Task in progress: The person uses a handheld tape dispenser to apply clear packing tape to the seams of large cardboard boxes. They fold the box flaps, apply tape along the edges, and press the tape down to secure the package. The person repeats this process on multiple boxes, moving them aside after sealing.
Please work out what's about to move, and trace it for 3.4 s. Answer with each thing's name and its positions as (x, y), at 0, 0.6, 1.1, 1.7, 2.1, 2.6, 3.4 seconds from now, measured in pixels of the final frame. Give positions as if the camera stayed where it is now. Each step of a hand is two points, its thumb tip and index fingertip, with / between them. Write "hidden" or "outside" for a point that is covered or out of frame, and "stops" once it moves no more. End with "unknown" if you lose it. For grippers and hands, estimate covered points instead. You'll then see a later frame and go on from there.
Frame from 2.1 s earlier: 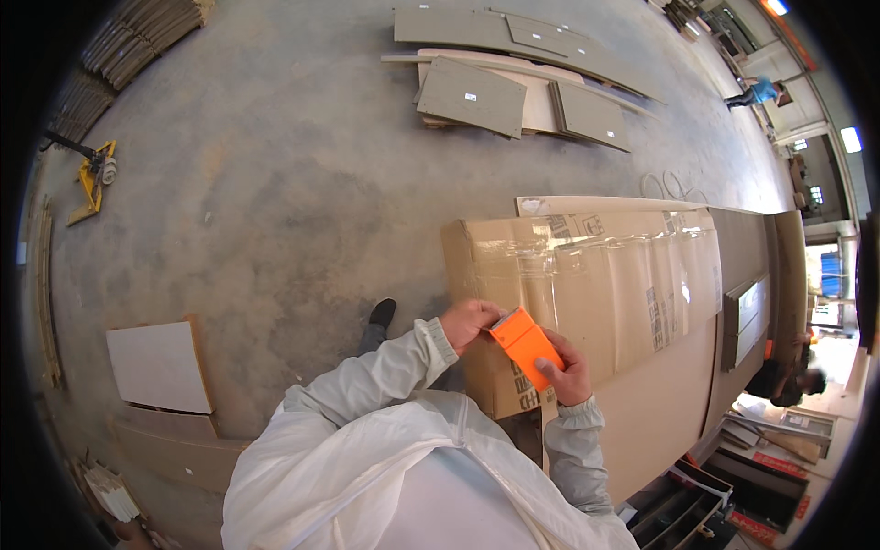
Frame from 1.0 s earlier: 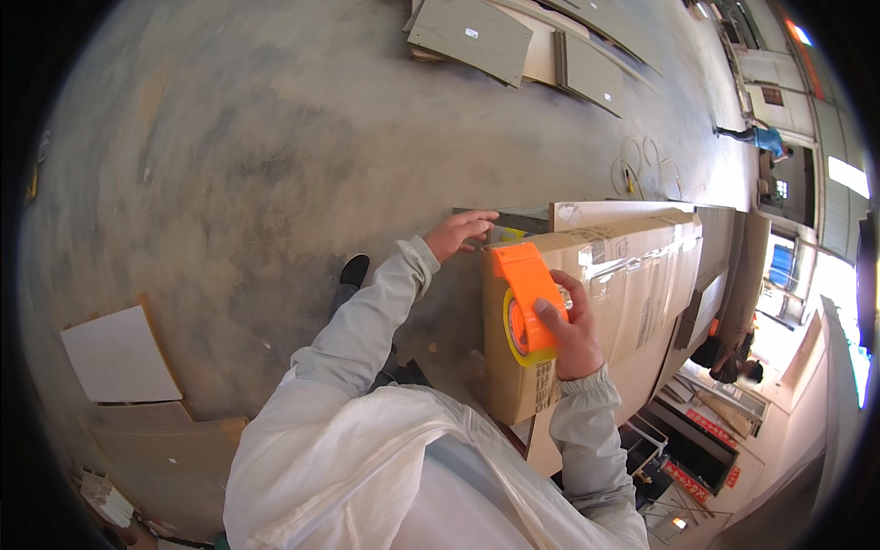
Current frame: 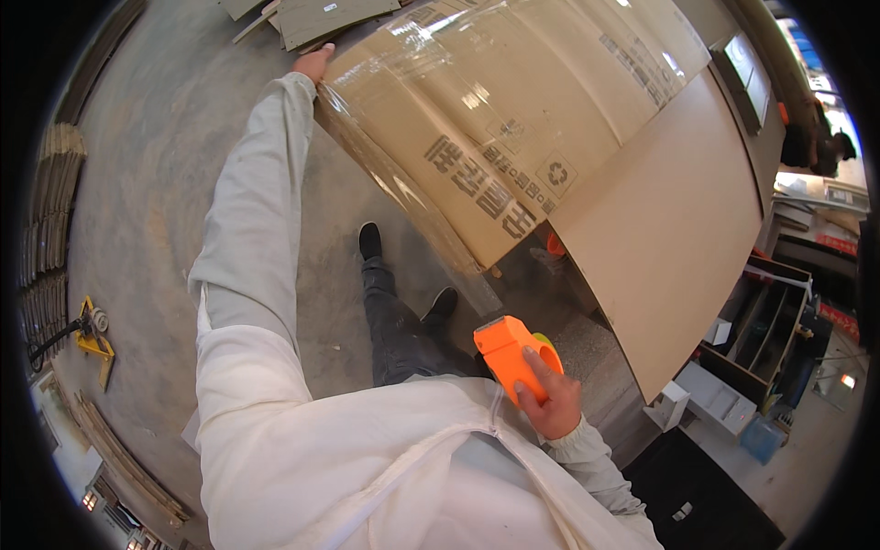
orange tape dispenser with tape roll: (517, 357) (522, 277) (419, 156) (298, 40) (361, 105) (485, 254) hidden
left hand: (334, 40)/(327, 58) (530, 242)/(527, 193) (481, 230)/(496, 224) (285, 33)/(288, 31) (354, 98)/(328, 63) (358, 73)/(332, 56) (478, 250)/(489, 256)
right hand: (521, 382)/(528, 345) (525, 299)/(528, 258) (525, 261)/(511, 245) (603, 232)/(596, 207) (349, 61)/(355, 50) (505, 278)/(498, 250) (511, 268)/(502, 253)

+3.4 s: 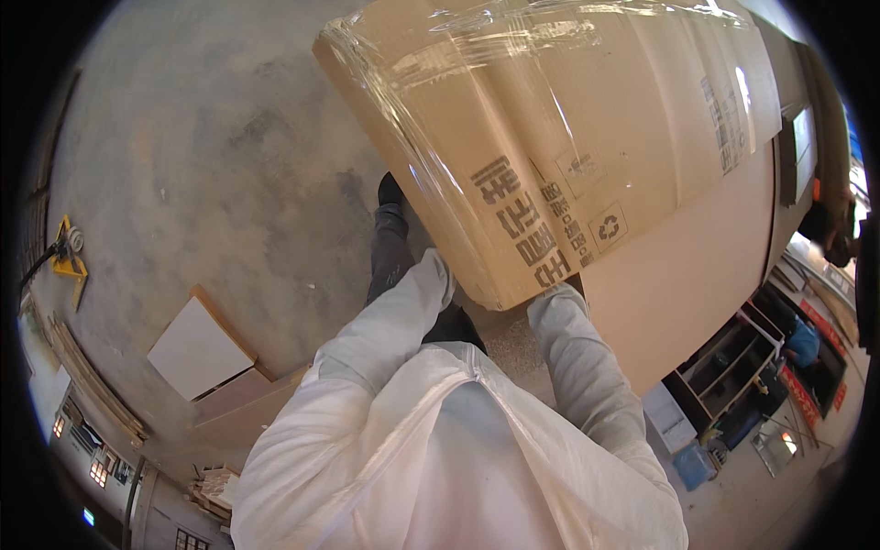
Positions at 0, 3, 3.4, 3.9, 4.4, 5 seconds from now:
orange tape dispenser with tape roll: hidden (571, 368) (602, 140) (706, 201) stops
long printed cardboard box: (577, 131) (577, 131) (608, 69) (598, 69) (536, 117) (557, 54)
left hand: (484, 236)/(493, 242) (550, 188)/(560, 174) (421, 12)/(414, 39) (415, 27)/(419, 47) (463, 335)/(466, 312) (578, 292)/(553, 288)
right hand: (514, 262)/(508, 243) (575, 346)/(575, 331) (625, 154)/(608, 135) (523, 293)/(547, 286) (621, 330)/(630, 329) (687, 241)/(704, 245)

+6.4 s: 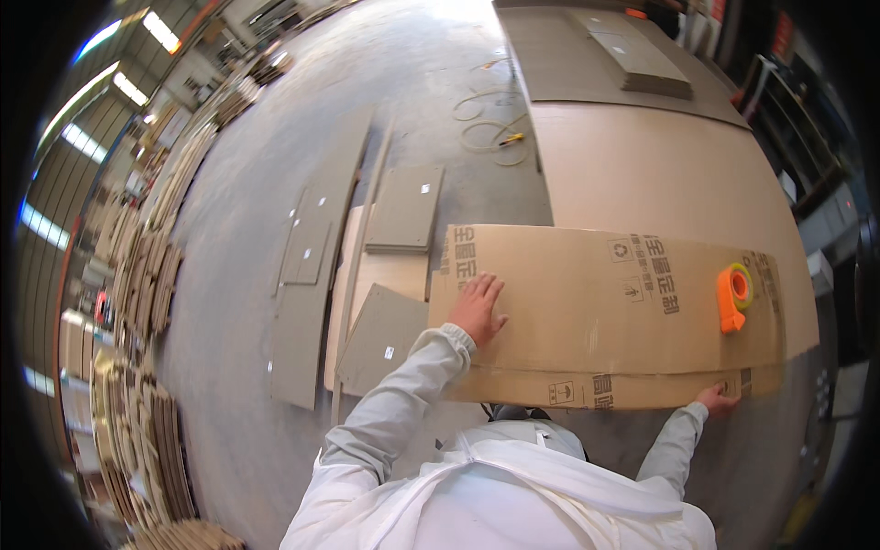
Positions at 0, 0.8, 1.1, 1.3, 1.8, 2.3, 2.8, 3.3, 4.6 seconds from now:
orange tape dispenser with tape roll: (734, 294) (705, 299) (627, 309) (607, 321) stops
left hand: (500, 313)/(495, 280) (523, 266)/(517, 254) (525, 268)/(521, 256) (525, 262)/(524, 256) (519, 256)/(518, 261) (504, 262)/(497, 257) (503, 271)/(488, 254) (507, 269)/(492, 251) (504, 262)/(489, 243)
right hand: (725, 384)/(741, 393) (701, 321)/(707, 309) (629, 354)/(629, 339) (599, 375)/(626, 364) (516, 402)/(540, 418) (502, 406)/(498, 423) (490, 411)/(478, 433) (490, 414)/(481, 427) (492, 415)/(484, 427)

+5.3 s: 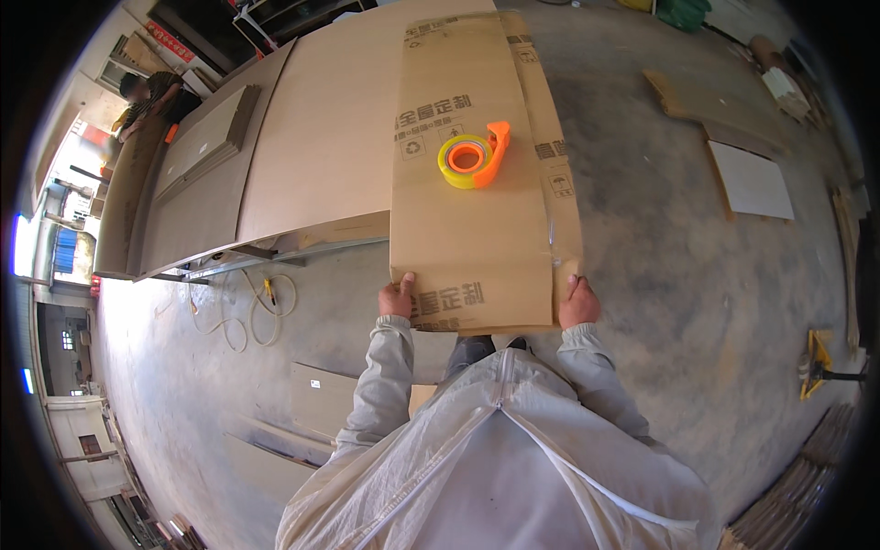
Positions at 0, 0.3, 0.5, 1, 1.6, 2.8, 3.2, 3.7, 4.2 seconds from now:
long printed cardboard box: (474, 165) (482, 169) (482, 173) (503, 178) (515, 180) (517, 180) (512, 177) (494, 174) (479, 175)
left hand: (412, 273)/(406, 283) (396, 267)/(394, 274) (409, 275)/(396, 269) (557, 318)/(577, 280) (549, 318)/(571, 273) (546, 324)/(570, 279) (548, 324)/(571, 279) (550, 325)/(572, 285) (417, 279)/(402, 252)
right hand: (570, 275)/(573, 283) (568, 276)/(570, 283) (581, 287)/(575, 289) (541, 322)/(566, 293) (543, 300)/(561, 279) (551, 299)/(567, 280) (549, 305)/(563, 279) (561, 274)/(552, 271) (572, 277)/(568, 281)

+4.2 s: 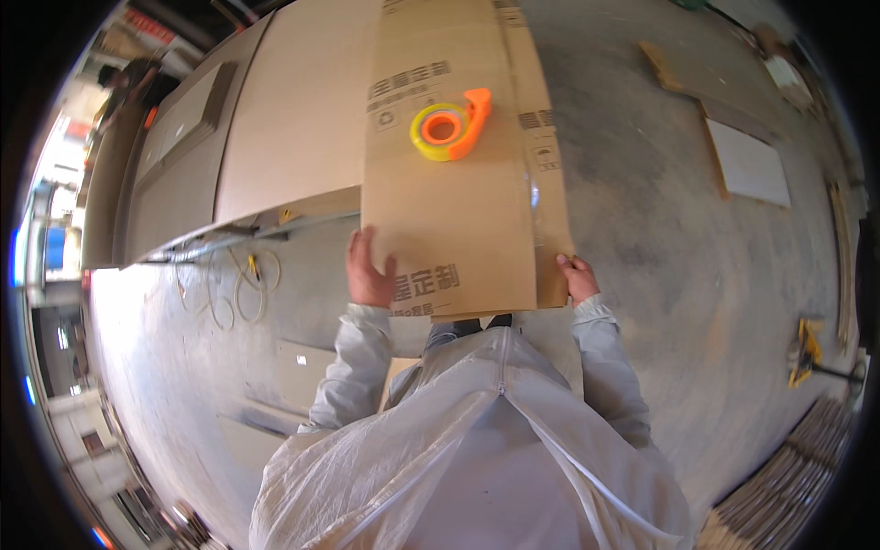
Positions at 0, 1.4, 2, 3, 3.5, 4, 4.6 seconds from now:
long printed cardboard box: (458, 144) (458, 151) (462, 158) (477, 146) (459, 137) (459, 129) (457, 126)
left hand: (389, 257)/(374, 230) (388, 254)/(390, 256) (400, 270)/(401, 266) (404, 258)/(398, 221) (516, 243)/(532, 212) (517, 240)/(533, 211) (499, 254)/(520, 225)
right hand: (557, 254)/(553, 257) (567, 254)/(564, 251) (567, 270)/(562, 265) (553, 272)/(587, 261) (547, 277)/(573, 265) (556, 272)/(568, 260) (567, 263)/(562, 253)

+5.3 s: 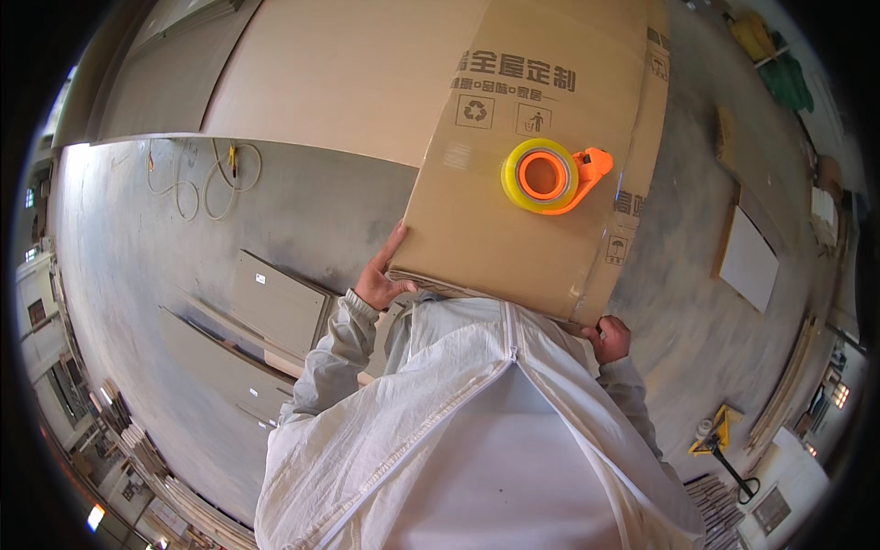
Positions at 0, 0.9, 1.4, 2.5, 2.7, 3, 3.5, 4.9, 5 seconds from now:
orange tape dispenser with tape roll: (549, 176) (549, 176) (549, 176) (498, 185) (494, 200) (488, 267) (501, 285) (535, 121) (528, 125)
long printed cardboard box: (536, 158) (557, 151) (544, 125) (541, 140) stops
left hand: (418, 295)/(405, 228) (403, 225)/(404, 223) (408, 226)/(408, 224) (434, 271)/(380, 276) (414, 283)/(400, 265) (420, 297)/(449, 291) (411, 320)/(423, 318) (526, 238)/(494, 198) (526, 232)/(493, 193)
right hand: (579, 330)/(594, 326) (585, 318)/(599, 315) (572, 199)/(588, 200) (515, 190)/(502, 170) (514, 201)/(496, 195) (509, 262)/(500, 247) (495, 319)/(502, 274) (535, 130)/(537, 101) (530, 131)/(531, 102)

